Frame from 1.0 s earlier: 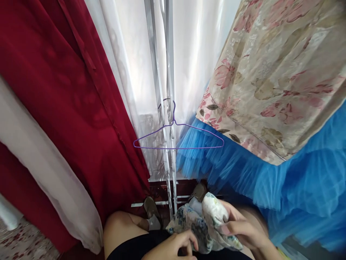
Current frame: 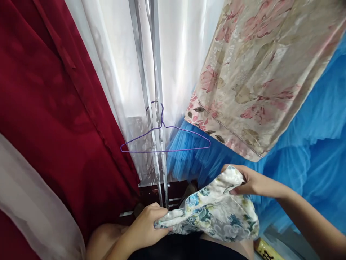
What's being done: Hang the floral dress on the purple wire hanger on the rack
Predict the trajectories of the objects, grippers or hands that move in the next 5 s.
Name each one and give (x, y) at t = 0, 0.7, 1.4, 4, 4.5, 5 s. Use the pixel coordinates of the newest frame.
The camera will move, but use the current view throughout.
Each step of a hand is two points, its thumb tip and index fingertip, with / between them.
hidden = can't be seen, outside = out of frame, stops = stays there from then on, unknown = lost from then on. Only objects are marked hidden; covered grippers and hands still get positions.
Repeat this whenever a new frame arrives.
white and blue floral dress: (214, 211) (179, 195) (171, 175) (123, 208) (136, 202) (146, 198)
purple wire hanger: (164, 136) (163, 137) (163, 136) (119, 135) (153, 144) (153, 144)
left hand: (170, 226)/(159, 227) (149, 201)/(148, 205) (126, 154)/(126, 141) unknown
right hand: (231, 191)/(224, 180) (196, 132)/(188, 134) (193, 141)/(189, 145) (162, 258)/(142, 231) unknown

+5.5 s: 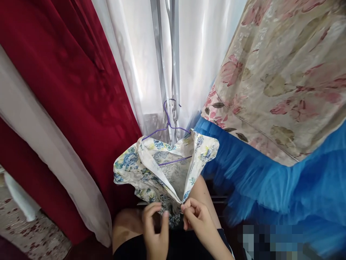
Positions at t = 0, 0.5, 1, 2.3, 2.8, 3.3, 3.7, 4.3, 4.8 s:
white and blue floral dress: (162, 179) (166, 178) (165, 170) (179, 185) (204, 213) (210, 212) (179, 181) (172, 166) (177, 173)
purple wire hanger: (170, 139) (170, 139) (170, 139) (170, 139) (170, 139) (170, 139) (164, 133) stops
left hand: (163, 210)/(156, 205) (180, 209)/(181, 217) (171, 206)/(174, 210) (144, 175)/(145, 178) (207, 203)/(207, 190) (189, 216)/(179, 218) (150, 177)/(141, 185) (131, 138)/(133, 136) (133, 132)/(130, 135)
right hand: (180, 204)/(185, 217) (184, 181)/(186, 195) (176, 142)/(175, 150) (194, 185)/(199, 197) (205, 197)/(190, 201) (222, 197)/(229, 202) (193, 134)/(196, 137) (187, 136)/(185, 135) (210, 140)/(201, 143)

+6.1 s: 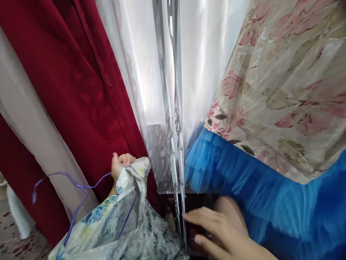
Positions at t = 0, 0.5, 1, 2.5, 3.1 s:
white and blue floral dress: (124, 227) (171, 238) (181, 198) (177, 198) (183, 206)
purple wire hanger: (97, 199) (165, 201) (184, 146) stops
left hand: (117, 150)/(127, 167) (209, 191)/(209, 183) unknown
right hand: (198, 242)/(182, 216) (222, 205)/(218, 214) (233, 156)/(230, 157) (195, 222)/(198, 232) (207, 233)/(211, 241)

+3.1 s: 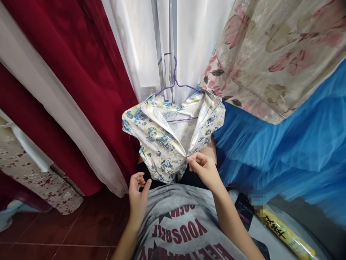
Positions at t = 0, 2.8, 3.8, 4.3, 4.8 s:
white and blue floral dress: (169, 143) (192, 139) (199, 177) (187, 167) (168, 138)
left hand: (153, 178)/(147, 174) (169, 140)/(170, 143) (189, 172)/(193, 174) (151, 153)/(149, 154) (137, 121)/(133, 124)
right hand: (186, 158)/(189, 165) (200, 145)/(203, 152) (211, 165)/(191, 165) (210, 153)/(204, 143) (191, 119)/(189, 117)

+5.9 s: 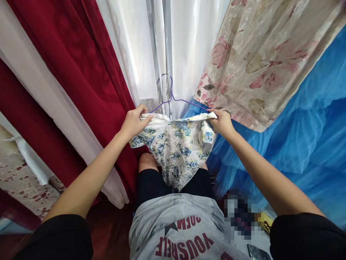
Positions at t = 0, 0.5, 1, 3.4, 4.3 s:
white and blue floral dress: (176, 147) (179, 143) (175, 142) (156, 151) (160, 143)
purple wire hanger: (174, 107) (163, 113) stops
left hand: (151, 117)/(148, 116) (137, 119)/(139, 121) (128, 122)/(132, 122) (140, 168)/(155, 159) (170, 166)/(170, 167)

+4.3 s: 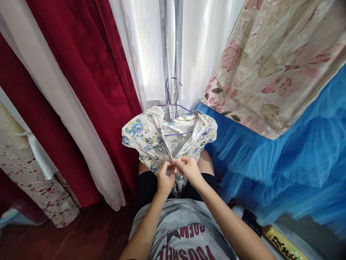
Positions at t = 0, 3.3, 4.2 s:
white and blue floral dress: (165, 144) (187, 157) (171, 144)
right hand: (171, 159)/(175, 167) (222, 123)/(226, 125) (188, 115)/(188, 114)

